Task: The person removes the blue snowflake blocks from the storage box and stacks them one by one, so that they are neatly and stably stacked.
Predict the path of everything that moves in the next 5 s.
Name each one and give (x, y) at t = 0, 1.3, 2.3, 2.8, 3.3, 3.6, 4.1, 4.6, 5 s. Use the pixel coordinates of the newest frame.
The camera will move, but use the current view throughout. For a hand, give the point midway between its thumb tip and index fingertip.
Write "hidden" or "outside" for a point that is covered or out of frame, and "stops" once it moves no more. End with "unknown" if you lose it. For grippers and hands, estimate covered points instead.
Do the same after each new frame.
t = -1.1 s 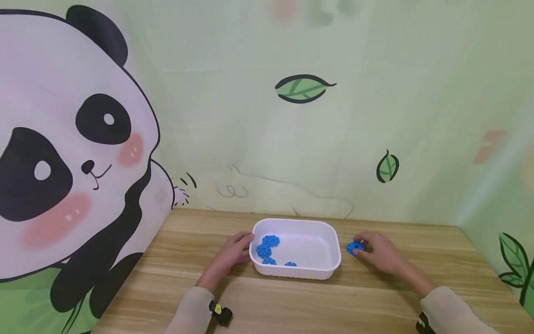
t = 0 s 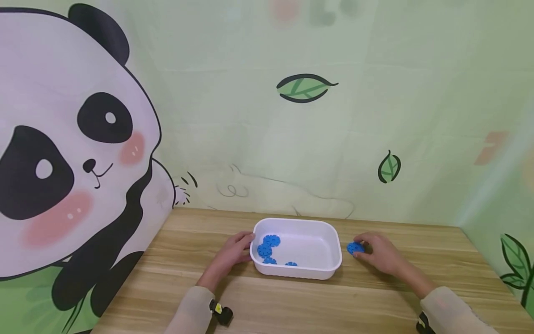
blue snowflake block: (274, 241) (274, 241) (274, 241) (274, 241) (275, 241) (275, 243) (275, 243) (277, 243) (288, 240)
right hand: (344, 241) (303, 225) (268, 241) (269, 241) (269, 237) (270, 239) (268, 239) (268, 238) (282, 236)

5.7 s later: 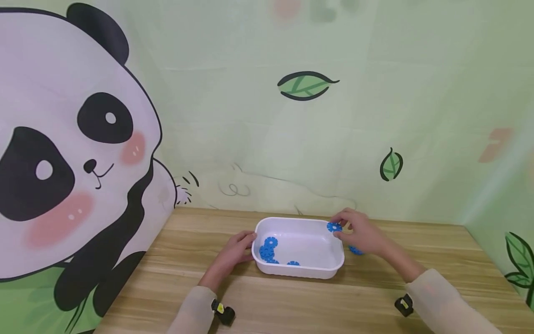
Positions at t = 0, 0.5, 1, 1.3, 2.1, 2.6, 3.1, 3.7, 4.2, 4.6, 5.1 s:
blue snowflake block: (334, 226) (348, 222) (360, 231) (359, 235) (361, 235) (359, 236) (358, 236) (357, 237) (358, 233) stops
right hand: (324, 223) (337, 220) (347, 227) (347, 231) (348, 230) (347, 230) (346, 230) (345, 232) (345, 228) stops

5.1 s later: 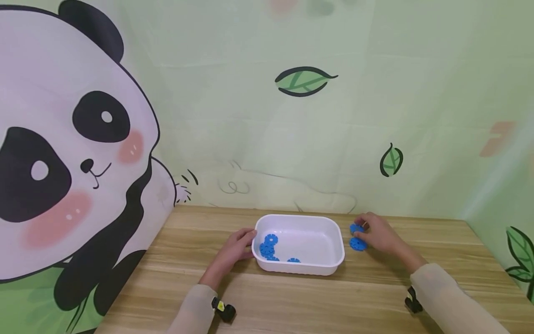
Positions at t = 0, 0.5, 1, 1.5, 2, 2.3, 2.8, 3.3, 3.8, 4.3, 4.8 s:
blue snowflake block: (357, 229) (358, 236) (357, 238) (357, 241) stops
right hand: (344, 223) (344, 230) (342, 233) (343, 236) (342, 236) (343, 236) (341, 237) (342, 237) (341, 236) (330, 219) (279, 232)

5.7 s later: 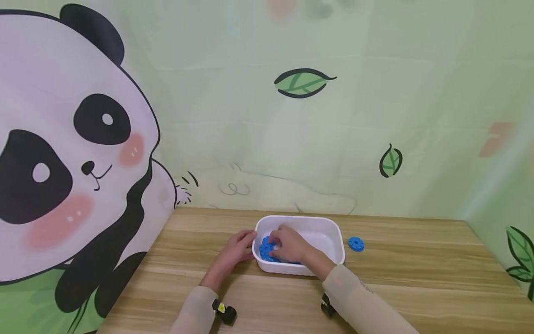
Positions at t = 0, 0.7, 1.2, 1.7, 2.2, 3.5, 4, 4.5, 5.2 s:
blue snowflake block: (266, 250) (265, 247) (265, 247) (266, 249) (287, 232) (356, 233) (356, 240) stops
right hand: (267, 243) (264, 240) (263, 240) (261, 244) (281, 228) (343, 230) (343, 236) stops

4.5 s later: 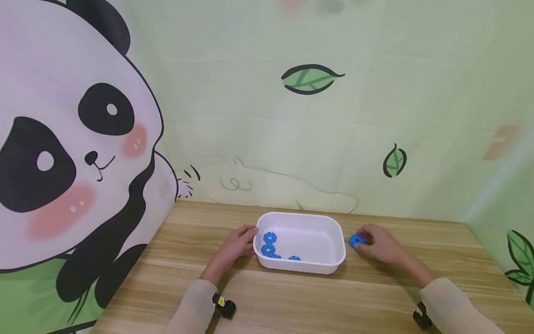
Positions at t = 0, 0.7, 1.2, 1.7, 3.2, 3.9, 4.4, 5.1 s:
right hand: (344, 235) (343, 235) (344, 236) (343, 236) (292, 224) (268, 232) (263, 234) (262, 242)

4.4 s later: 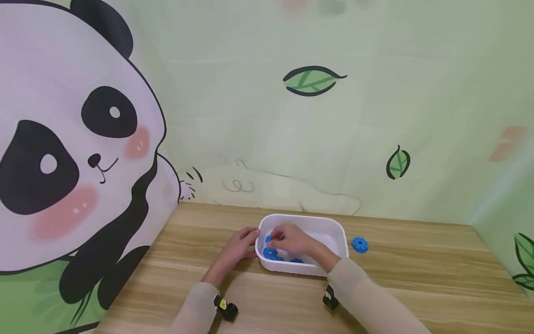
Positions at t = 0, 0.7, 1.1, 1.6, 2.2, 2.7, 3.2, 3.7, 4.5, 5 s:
blue snowflake block: (270, 252) (269, 254) (268, 254) (268, 254) (270, 254) (271, 252) (274, 251) (307, 235) (356, 223) (363, 236)
right hand: (265, 236) (264, 244) (264, 245) (265, 246) (266, 246) (266, 246) (268, 245) (299, 231) (344, 219) (350, 230)

